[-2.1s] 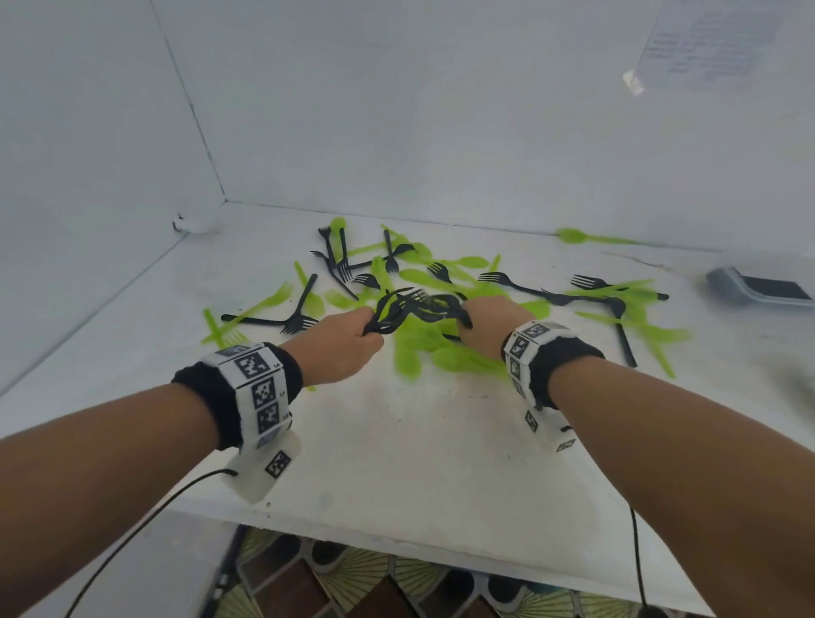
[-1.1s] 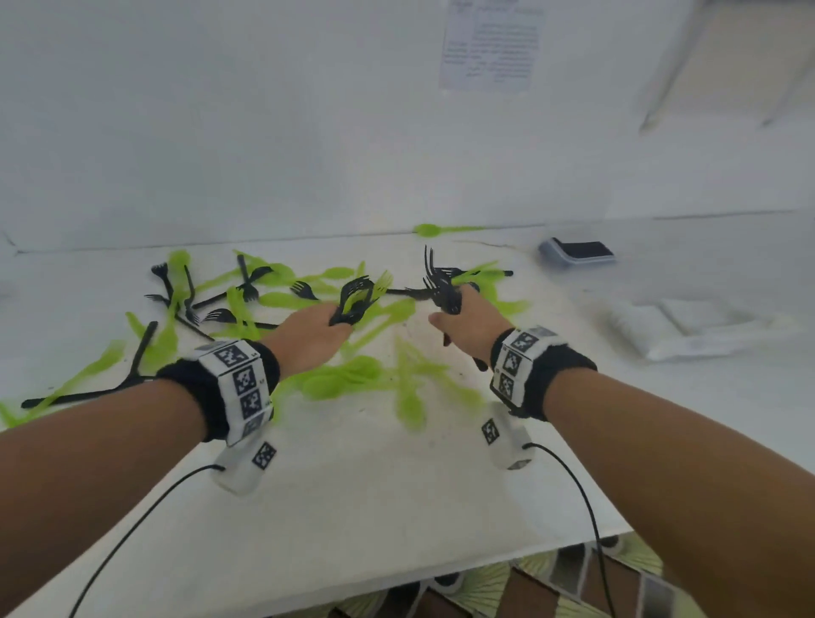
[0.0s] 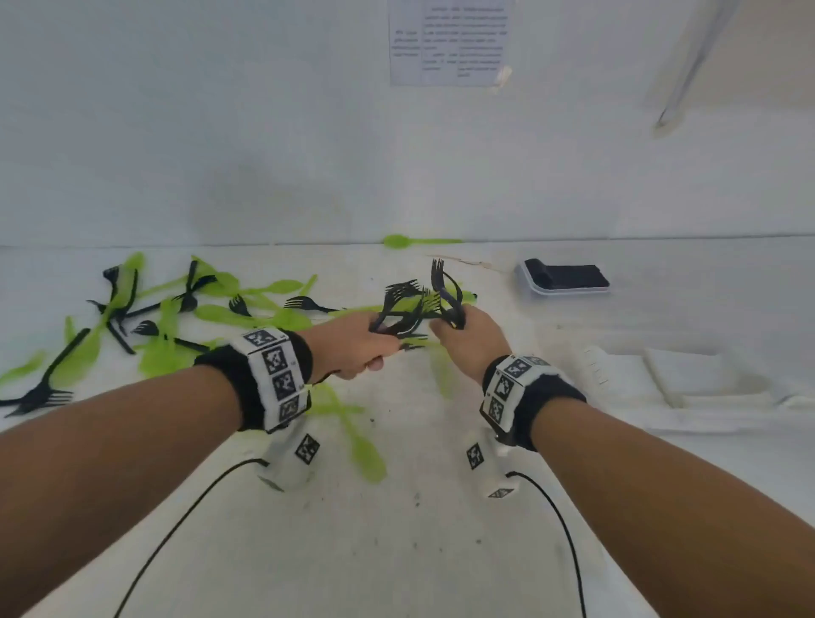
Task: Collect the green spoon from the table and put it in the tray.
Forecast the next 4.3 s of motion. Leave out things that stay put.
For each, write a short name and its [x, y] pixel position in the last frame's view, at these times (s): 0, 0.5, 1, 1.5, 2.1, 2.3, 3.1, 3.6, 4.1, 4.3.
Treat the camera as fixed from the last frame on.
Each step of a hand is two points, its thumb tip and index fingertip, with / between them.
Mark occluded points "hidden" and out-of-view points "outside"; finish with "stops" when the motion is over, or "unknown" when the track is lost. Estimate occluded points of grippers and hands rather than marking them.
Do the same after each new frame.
bunch of black plastic forks: [448, 301] [415, 286] [447, 305] [443, 308] [443, 303] [465, 303] [420, 314] [406, 312] [400, 315] [400, 322]
bunch of black plastic forks: [400, 313] [296, 318] [371, 321] [375, 325] [382, 329] [366, 302] [380, 325] [396, 322] stops
left hand: [392, 347]/[392, 349] [295, 336]/[304, 339] [374, 337]/[387, 333] [391, 352]/[402, 337] [404, 330]/[416, 345] [377, 319]/[382, 335] [391, 327]/[408, 331] [387, 333]/[401, 342] [387, 302]/[394, 330] [387, 318]/[386, 335]
right hand: [435, 318]/[442, 324] [408, 303]/[402, 296] [430, 311]/[423, 317] [420, 310]/[418, 319] [426, 286]/[414, 294] [456, 280]/[445, 289] [407, 290]/[397, 294] [404, 283]/[390, 291] [392, 284]/[380, 289] [392, 286]/[370, 296]

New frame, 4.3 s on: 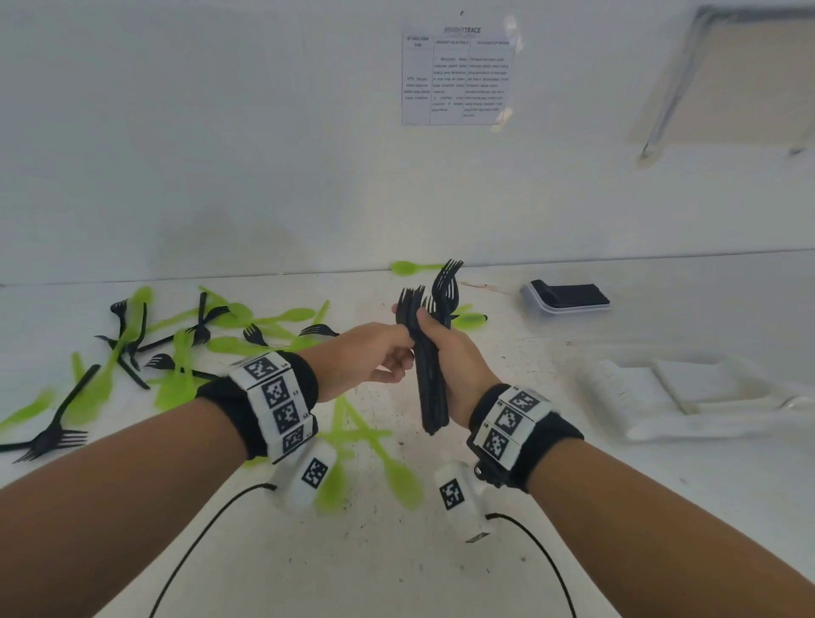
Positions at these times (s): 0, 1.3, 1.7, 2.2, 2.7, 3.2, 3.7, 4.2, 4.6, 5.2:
bunch of black plastic forks: [430, 344] [453, 324] [463, 319] [455, 320] [430, 334] [427, 325] [426, 322] [413, 331] [399, 338] [386, 342]
bunch of black plastic forks: [427, 350] [398, 348] [386, 347] [405, 355] [391, 352] [394, 346] [398, 348] [400, 344] [393, 345] [384, 344]
left hand: [421, 341]/[420, 358] [414, 338]/[421, 333] [400, 336]/[406, 333] [417, 338]/[430, 338] [406, 325]/[414, 334] [401, 329]/[419, 333] [406, 329]/[421, 335] [402, 324]/[422, 328] [397, 322]/[415, 327] [395, 328]/[406, 329]
right hand: [420, 310]/[397, 320] [435, 316]/[431, 325] [437, 314]/[442, 312] [422, 341]/[430, 332] [413, 352]/[401, 345] [409, 341]/[399, 326] [417, 326]/[410, 317] [412, 329]/[394, 323] [402, 332]/[385, 322] [394, 340]/[375, 326]

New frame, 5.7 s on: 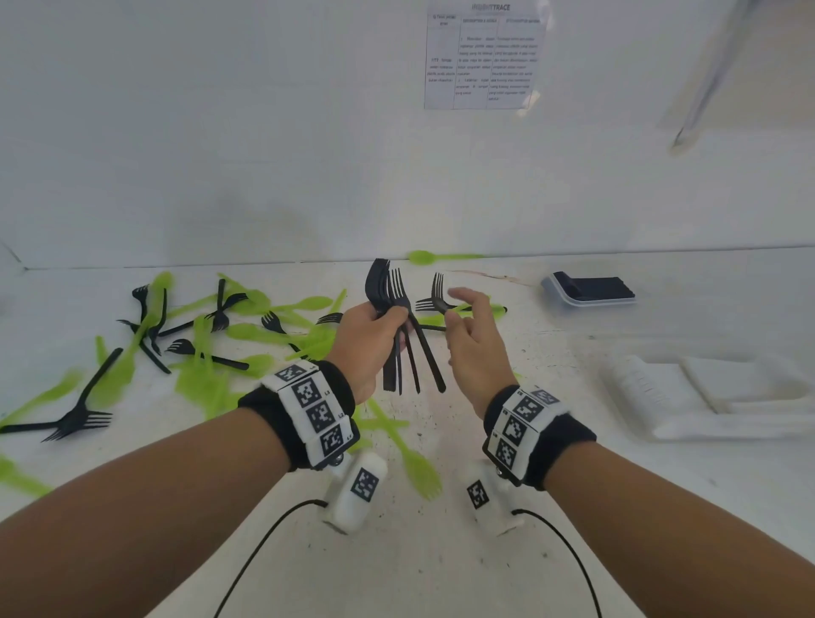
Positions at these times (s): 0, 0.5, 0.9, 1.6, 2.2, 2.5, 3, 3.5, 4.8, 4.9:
bunch of black plastic forks: [392, 324] [397, 327] [396, 326] [389, 330] [386, 353] [442, 340] [411, 334] [497, 308] [601, 288] [601, 289]
bunch of black plastic forks: [392, 324] [397, 327] [396, 326] [389, 330] [386, 353] [442, 340] [411, 334] [497, 308] [601, 288] [601, 289]
left hand: [402, 312]/[411, 320] [408, 311]/[419, 317] [404, 306]/[417, 313] [397, 301]/[416, 328] [412, 367]/[404, 363] [385, 337]/[387, 332] [401, 347]/[418, 327] [473, 312]/[487, 297] [585, 299]/[568, 255] [584, 305]/[566, 256]
right hand: [450, 310]/[446, 289] [430, 322]/[414, 302] [424, 323]/[414, 299] [409, 311]/[386, 326] [396, 306]/[379, 317] [411, 302]/[415, 299] [402, 353]/[415, 301] [503, 331]/[528, 324] [640, 292]/[637, 290] [640, 291]/[636, 291]

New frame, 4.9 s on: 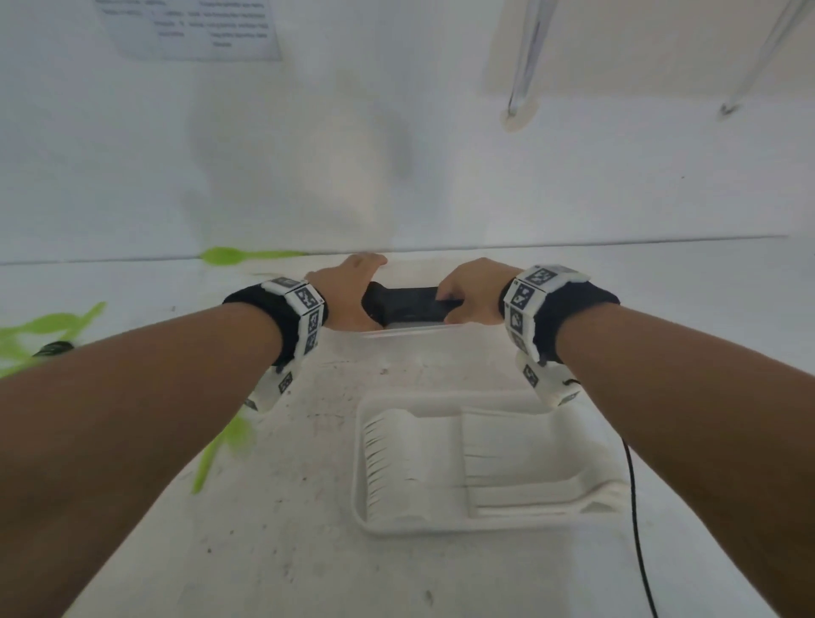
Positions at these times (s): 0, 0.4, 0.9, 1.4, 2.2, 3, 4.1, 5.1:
bunch of black plastic forks: [410, 306] [411, 310] [412, 309] [394, 311] [385, 308] hidden [358, 313] [358, 313]
bunch of black plastic forks: [410, 306] [411, 310] [412, 309] [394, 311] [385, 308] hidden [358, 313] [358, 313]
handful of black plastic forks: hidden hidden hidden hidden hidden hidden [107, 381] outside
handful of black plastic forks: hidden hidden hidden hidden hidden hidden [200, 360] [63, 361]
left hand: [386, 326]/[382, 260] [391, 318]/[381, 265] [389, 312]/[378, 276] [387, 312]/[377, 276] [372, 332]/[379, 264] [224, 332]/[209, 305] [108, 392]/[106, 366] outside
right hand: [446, 314]/[452, 309] [444, 322]/[443, 320] [452, 320]/[446, 315] [429, 314]/[440, 310] [420, 322]/[427, 312] [241, 318]/[269, 279] [195, 362]/[221, 361] [59, 387]/[98, 381]

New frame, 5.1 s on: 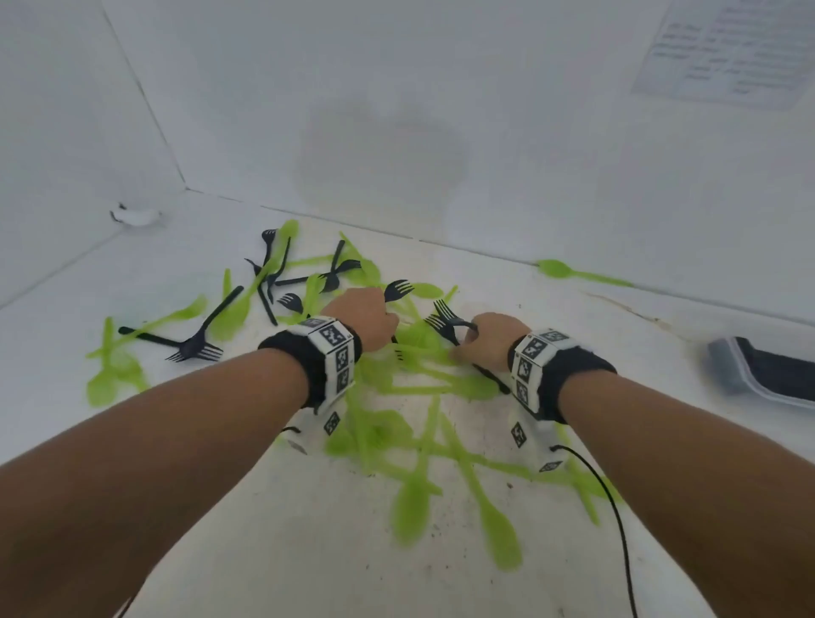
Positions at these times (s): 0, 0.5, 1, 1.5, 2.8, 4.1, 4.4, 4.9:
handful of black plastic forks: [393, 296] [390, 297] [386, 291] [368, 262] [190, 336] [99, 272] [140, 256] [245, 251]
handful of black plastic forks: [455, 329] [448, 329] [461, 282] [454, 294] [304, 283] [188, 316] [194, 322] [298, 249]
left hand: [395, 312]/[378, 320] [389, 318]/[371, 317] [397, 306]/[373, 307] [369, 271]/[369, 276] [172, 339]/[170, 341] [116, 269]/[114, 289] [149, 269]/[150, 278] [258, 266]/[231, 276]
right hand: [451, 350]/[472, 353] [459, 336]/[464, 349] [459, 292]/[463, 304] [456, 305]/[457, 314] [319, 303]/[322, 318] [212, 317]/[200, 321] [201, 327]/[203, 319] [298, 270]/[306, 270]

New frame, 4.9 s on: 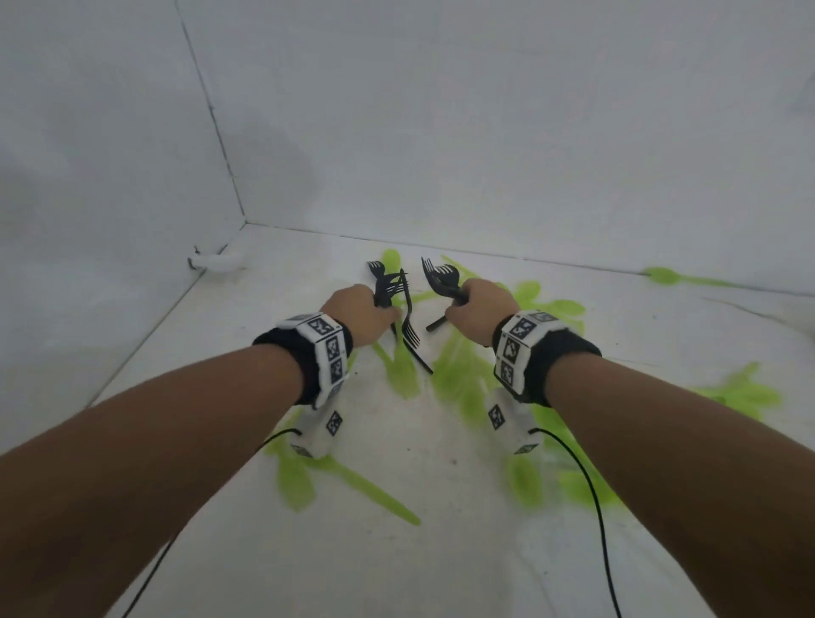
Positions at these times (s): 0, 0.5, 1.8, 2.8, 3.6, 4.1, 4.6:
handful of black plastic forks: [386, 293] [364, 295] [402, 284] [395, 283] [457, 297] [442, 288] [471, 289]
handful of black plastic forks: [447, 284] [404, 297] [446, 265] [457, 255] [482, 280] [488, 276] [623, 279]
left hand: [401, 308]/[375, 323] [376, 310]/[357, 325] [396, 291]/[383, 293] [392, 299]/[381, 304] [458, 317]/[447, 319] [438, 309]/[424, 315] [464, 301]/[458, 300]
right hand: [451, 308]/[457, 307] [432, 309]/[410, 303] [450, 280]/[459, 282] [449, 273]/[466, 275] [485, 305]/[494, 310] [507, 297]/[505, 297] [623, 293]/[620, 296]

